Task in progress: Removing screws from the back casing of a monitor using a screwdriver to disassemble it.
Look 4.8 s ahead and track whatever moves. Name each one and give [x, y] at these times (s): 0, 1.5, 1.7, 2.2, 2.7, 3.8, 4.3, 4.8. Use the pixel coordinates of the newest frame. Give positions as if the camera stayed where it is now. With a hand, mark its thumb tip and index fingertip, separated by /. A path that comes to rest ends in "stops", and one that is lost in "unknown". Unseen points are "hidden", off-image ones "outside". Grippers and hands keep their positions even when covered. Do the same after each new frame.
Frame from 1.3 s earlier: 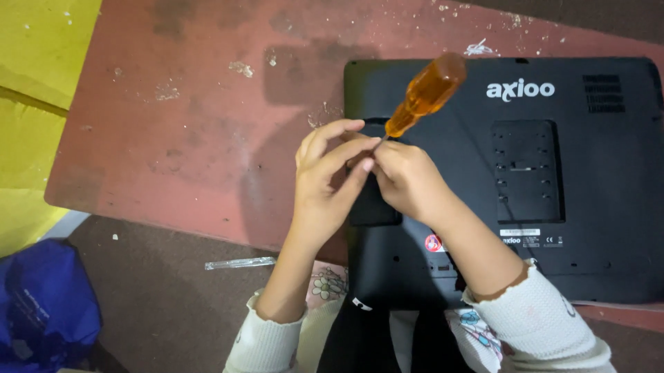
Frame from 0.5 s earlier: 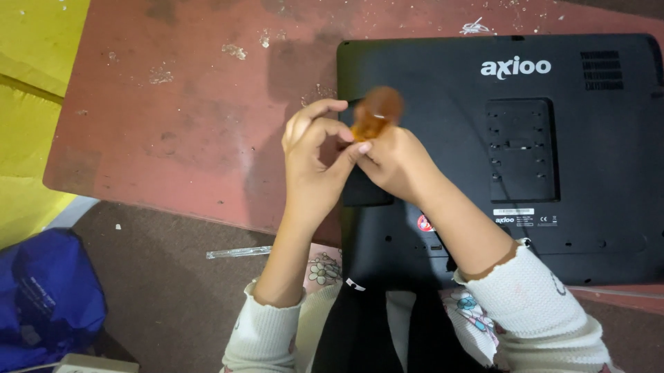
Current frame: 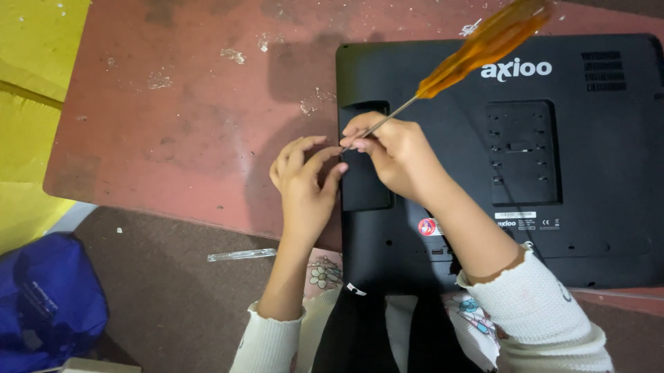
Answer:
long screwdriver with translucent orange handle: [427, 90] [453, 79] [450, 80] [448, 80] [442, 82] [578, 23] [557, 38] [395, 115]
black Axioo monitor: [508, 161] [508, 161] [508, 161] [508, 161] [508, 161] [505, 163] [530, 175] [525, 171]
left hand: [347, 163]/[341, 149] [233, 158]/[236, 144] [242, 154]/[235, 148] [233, 155]/[228, 154] [233, 154]/[240, 149] [366, 278]/[365, 206] [420, 333]/[437, 273] [431, 304]/[446, 295]
right hand: [355, 140]/[345, 132] [360, 134]/[352, 132] [359, 134]/[353, 131] [358, 134]/[350, 131] [354, 137]/[347, 134] [463, 51]/[464, 46] [451, 101]/[451, 98] [369, 156]/[354, 155]

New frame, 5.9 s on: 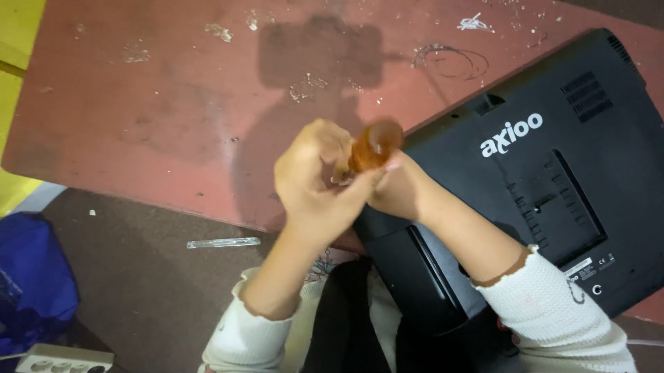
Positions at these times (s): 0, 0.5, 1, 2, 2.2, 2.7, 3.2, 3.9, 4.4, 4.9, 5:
long screwdriver with translucent orange handle: [365, 155] [383, 153] [359, 197] [368, 154] [374, 174] [369, 166] [369, 189] [445, 73] [454, 70] [446, 77] [443, 80]
left hand: [386, 160]/[351, 162] [372, 168]/[376, 151] [369, 179]/[366, 172] [359, 170]/[357, 165] [368, 176]/[353, 175] [361, 175]/[365, 164] [373, 187]/[359, 170] [345, 195]/[331, 179] [329, 181]/[327, 181] [207, 158]/[203, 159] [210, 158]/[207, 159]
right hand: [343, 183]/[342, 175] [350, 180]/[356, 178] [339, 197]/[340, 171] [348, 180]/[345, 174] [349, 181]/[341, 170] [346, 175]/[351, 169] [350, 171]/[350, 177] [349, 158]/[353, 150] [358, 150]/[361, 142] [356, 165]/[356, 160] [354, 167]/[356, 162]

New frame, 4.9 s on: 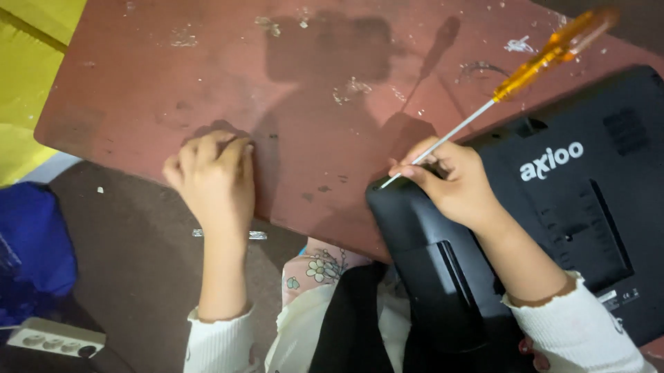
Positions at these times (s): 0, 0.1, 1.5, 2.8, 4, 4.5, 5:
long screwdriver with translucent orange handle: [500, 94] [498, 96] [483, 105] outside [560, 225] [546, 230] [491, 264]
black Axioo monitor: [565, 238] [565, 238] [565, 238] [558, 226] [538, 218] [536, 210] [536, 210]
left hand: [250, 145]/[247, 146] [252, 146]/[250, 146] [244, 147]/[252, 158] [449, 200]/[449, 152] [433, 329]/[409, 281] [434, 320]/[414, 286] [431, 309]/[412, 271]
right hand: [397, 169]/[398, 164] [395, 171]/[397, 166] [391, 183]/[392, 178] outside [453, 222]/[450, 220] [442, 219]/[442, 216] [433, 216]/[431, 215]

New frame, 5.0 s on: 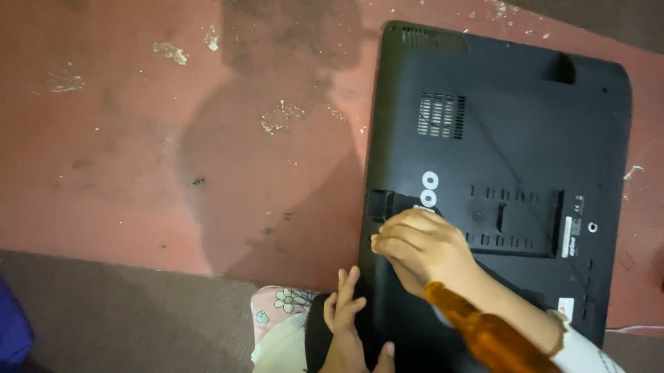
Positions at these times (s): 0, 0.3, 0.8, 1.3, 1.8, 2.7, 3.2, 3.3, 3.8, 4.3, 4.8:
long screwdriver with translucent orange handle: [440, 296] [438, 270] [438, 246] [426, 254] [376, 285] [403, 241] [414, 256] [416, 248] [396, 271] [537, 164] [536, 177]
small black screw: hidden hidden hidden hidden hidden hidden hidden hidden hidden [369, 250] [380, 238]
left hand: [389, 339]/[366, 300] [400, 332]/[371, 262] [458, 276]/[442, 267] [424, 289]/[428, 285] [416, 293]/[400, 283] [405, 276]/[407, 270] [414, 287]/[415, 269] [406, 277]/[412, 273] [411, 282]/[391, 267] [354, 261]/[349, 247] [398, 265]/[385, 252]
right hand: [380, 245]/[376, 245] [393, 261]/[380, 256] [383, 274]/[381, 264] [379, 260]/[383, 255] [367, 259]/[367, 255] [375, 259]/[371, 255] [382, 255]/[388, 263] [385, 256]/[388, 270] [380, 261]/[384, 261] [416, 219]/[411, 218] [436, 208]/[431, 199]

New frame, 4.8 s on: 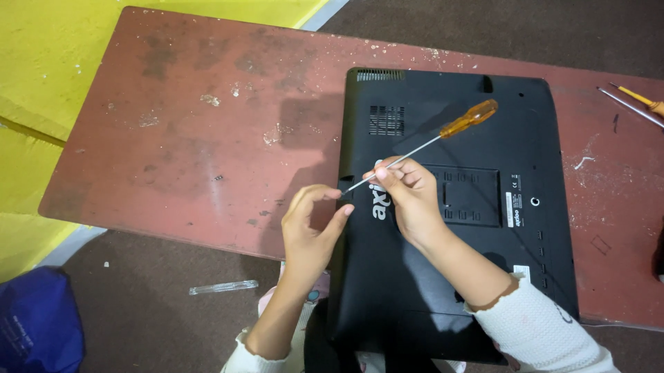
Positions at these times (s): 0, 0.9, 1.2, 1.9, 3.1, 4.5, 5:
long screwdriver with translucent orange handle: [443, 134] [439, 140] [436, 135] [421, 136] [420, 141] [422, 141] [426, 141]
left hand: [353, 207]/[340, 196] [330, 198]/[328, 193] [208, 193]/[207, 192] [183, 187]/[184, 188] [191, 188]/[187, 181] [179, 197]/[178, 178] [177, 199]/[177, 184]
right hand: [381, 170]/[379, 167] [376, 182]/[375, 175] [381, 181]/[379, 176] [370, 193]/[368, 186] [365, 194]/[363, 187] [369, 195]/[365, 187] [374, 189]/[370, 182]

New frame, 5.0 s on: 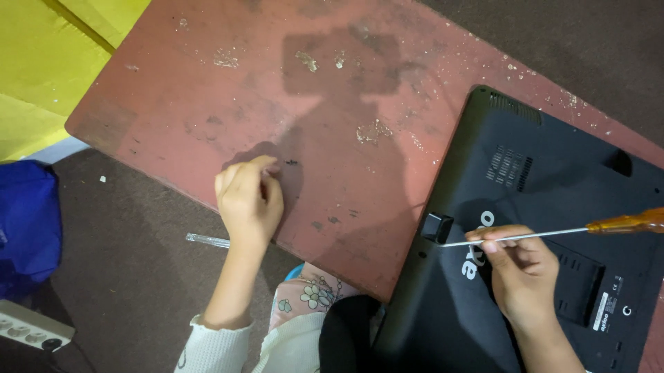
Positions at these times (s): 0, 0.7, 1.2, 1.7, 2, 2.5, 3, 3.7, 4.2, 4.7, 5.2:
long screwdriver with translucent orange handle: [593, 228] outside outside outside outside outside outside outside [632, 280] [400, 198] [367, 245]
black Axioo monitor: [544, 278] [544, 278] [544, 278] [535, 284] [531, 280] [529, 278] [528, 272] [501, 271] [530, 253] [549, 268] [549, 268]
left hand: [264, 177]/[274, 163] [342, 219]/[350, 201] [425, 265]/[439, 243] [436, 272]/[437, 230] [432, 269]/[433, 231] [424, 269]/[429, 233] [423, 268]/[430, 234] [407, 369]/[411, 324] outside/[493, 356] [340, 289]/[349, 284] [352, 271]/[366, 236]
right hand: [489, 244]/[491, 237] [634, 234]/[645, 234] [636, 362]/[632, 347] [618, 316]/[617, 296] outside/[653, 370] outside outside outside/[628, 330] [617, 221]/[615, 201] [363, 219]/[355, 228] [333, 259]/[369, 261]

